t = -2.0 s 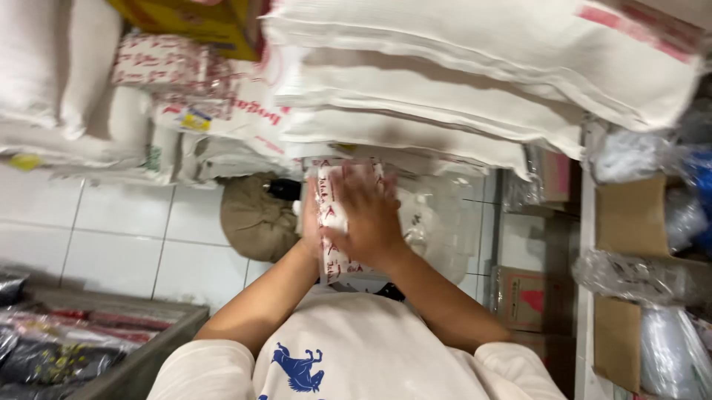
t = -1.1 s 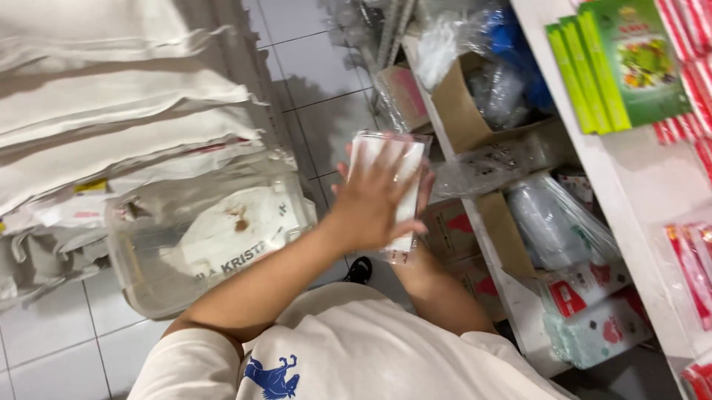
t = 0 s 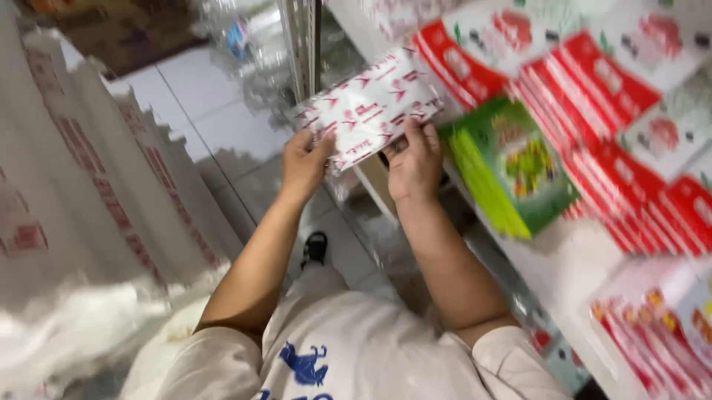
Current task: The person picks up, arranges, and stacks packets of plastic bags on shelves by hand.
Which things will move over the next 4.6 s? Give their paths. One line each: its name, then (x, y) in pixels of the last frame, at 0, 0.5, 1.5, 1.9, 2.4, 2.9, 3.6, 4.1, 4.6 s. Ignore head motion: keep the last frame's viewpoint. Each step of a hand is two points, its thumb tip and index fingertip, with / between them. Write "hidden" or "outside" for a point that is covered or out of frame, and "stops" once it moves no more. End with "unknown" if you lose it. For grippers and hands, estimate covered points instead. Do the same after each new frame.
white plastic bag packet with red print: (369, 109) outside (389, 114) (389, 114) hidden hidden hidden hidden hidden
left hand: (332, 137)/(334, 139) (390, 35)/(376, 41) (294, 315)/(303, 318) (284, 373)/(293, 372) outside outside outside outside outside
right hand: (411, 121)/(413, 109) (424, 35)/(439, 22) (370, 297)/(359, 280) (364, 332)/(352, 315) (224, 393)/(208, 388) outside outside outside outside

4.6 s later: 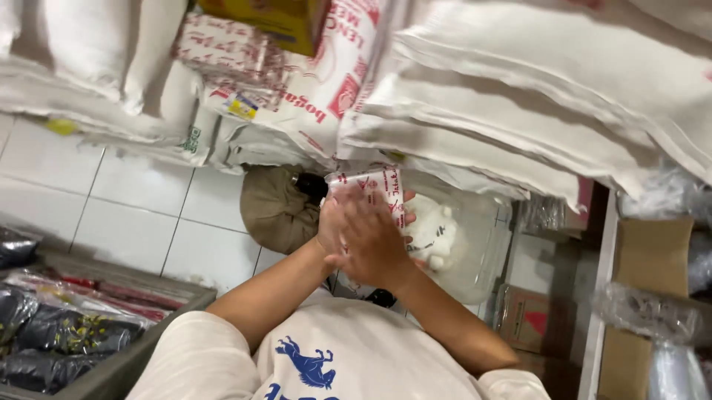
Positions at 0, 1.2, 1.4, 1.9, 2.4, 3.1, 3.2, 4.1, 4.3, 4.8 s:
white plastic bag packet with red print: (367, 217) (638, 352) (635, 369) outside outside outside outside outside stops
left hand: (338, 180)/(389, 181) outside outside outside outside outside outside outside/(682, 252) (651, 285)/(626, 295) (606, 342)/(582, 351)
right hand: (326, 258)/(336, 207) outside/(697, 352) outside/(709, 363) outside outside outside outside outside outside/(709, 309) (623, 360)/(617, 343)

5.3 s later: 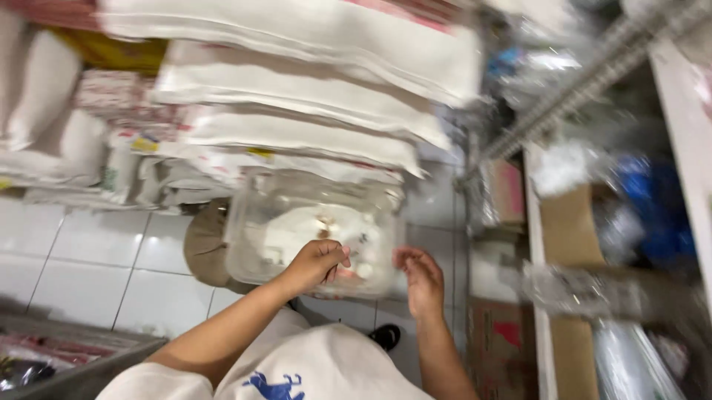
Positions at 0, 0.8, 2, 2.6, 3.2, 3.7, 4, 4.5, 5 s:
white plastic bag packet with red print: (113, 89) (113, 89) (124, 151) (181, 219) (373, 249) (551, 286) (572, 313) (599, 332) (644, 188)
left hand: (345, 251)/(343, 268) (164, 201)/(182, 203) (171, 236)/(195, 225) (209, 193)/(256, 173) (370, 216)/(401, 214) (563, 369)/(596, 305) (579, 310)/(603, 263) (558, 374)/(592, 324) (593, 193)/(587, 198)
right hand: (411, 262)/(402, 252) (210, 174)/(210, 170) (191, 167)/(194, 161) (202, 241)/(182, 197) (370, 248)/(392, 200) (596, 309)/(540, 247) (612, 341)/(594, 287) (595, 329)/(582, 296) (686, 226)/(691, 212)

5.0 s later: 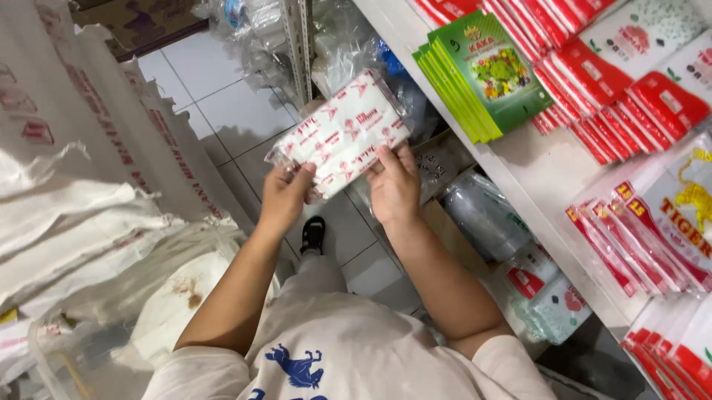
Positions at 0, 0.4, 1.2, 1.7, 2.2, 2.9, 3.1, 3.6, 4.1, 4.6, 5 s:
white plastic bag packet with red print: (340, 134) (382, 38) outside stops
left hand: (311, 165)/(315, 169) (341, 30)/(345, 42) (335, 44)/(332, 65) (296, 233)/(300, 242) (196, 331)/(209, 336) outside outside outside outside outside (124, 295)/(169, 266)
right hand: (384, 148)/(383, 131) (401, 12)/outside (381, 66)/(380, 40) (335, 215)/(323, 206) (287, 259)/(278, 253) (75, 377)/(70, 378) (0, 363)/outside outside outside outside (146, 369)/(100, 325)

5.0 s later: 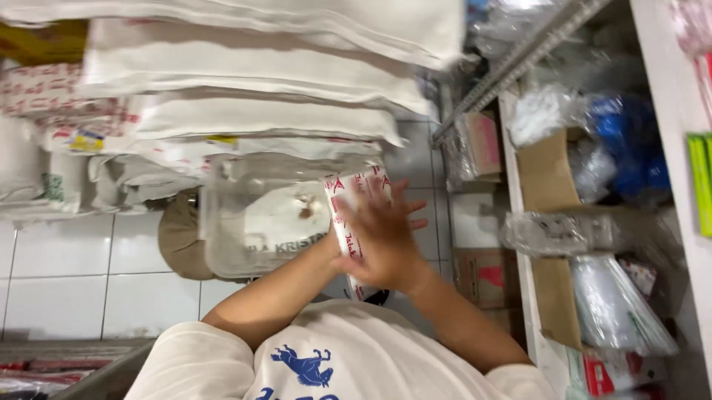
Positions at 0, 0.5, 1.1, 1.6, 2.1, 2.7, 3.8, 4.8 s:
white plastic bag packet with red print: (365, 228) (486, 246) (563, 257) (598, 149) outside outside (676, 2) (676, 2)
left hand: (361, 185)/(402, 183) (484, 261)/(491, 240) (587, 264)/(603, 209) (596, 111)/(597, 96) outside outside (468, 199)/(466, 188) (235, 193)/(237, 183)
right hand: (342, 253)/(346, 198) (486, 256)/(466, 222) (606, 279)/(592, 227) (628, 126)/(607, 103) outside outside (510, 210)/(505, 190) (291, 197)/(281, 190)

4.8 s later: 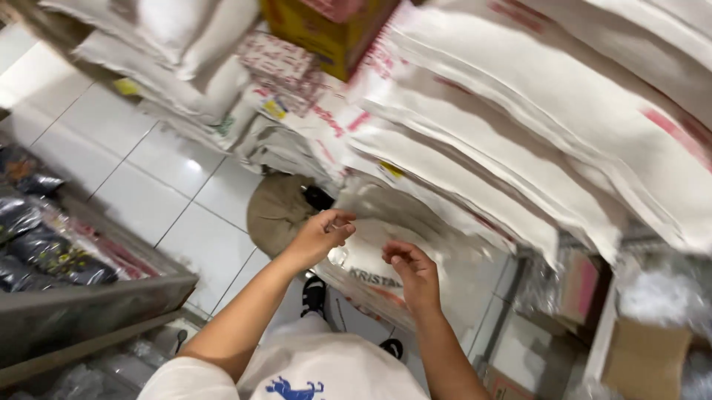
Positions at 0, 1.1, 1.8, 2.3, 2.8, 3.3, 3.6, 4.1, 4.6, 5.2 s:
white plastic bag packet with red print: (275, 57) (271, 49) (254, 42) (226, 193) (330, 221) (468, 324) (521, 364) outside outside outside
left hand: (352, 230)/(354, 219) (238, 244)/(245, 239) (247, 244)/(255, 239) (257, 210)/(285, 199) (350, 210)/(385, 218) (430, 331)/(449, 289) (462, 311)/(471, 305) outside outside outside
right hand: (393, 259)/(387, 247) (302, 78)/(299, 77) (287, 66)/(286, 63) (282, 236)/(280, 233) (324, 243)/(334, 205) (411, 284)/(444, 253) (451, 340)/(484, 302) outside/(572, 377) outside outside

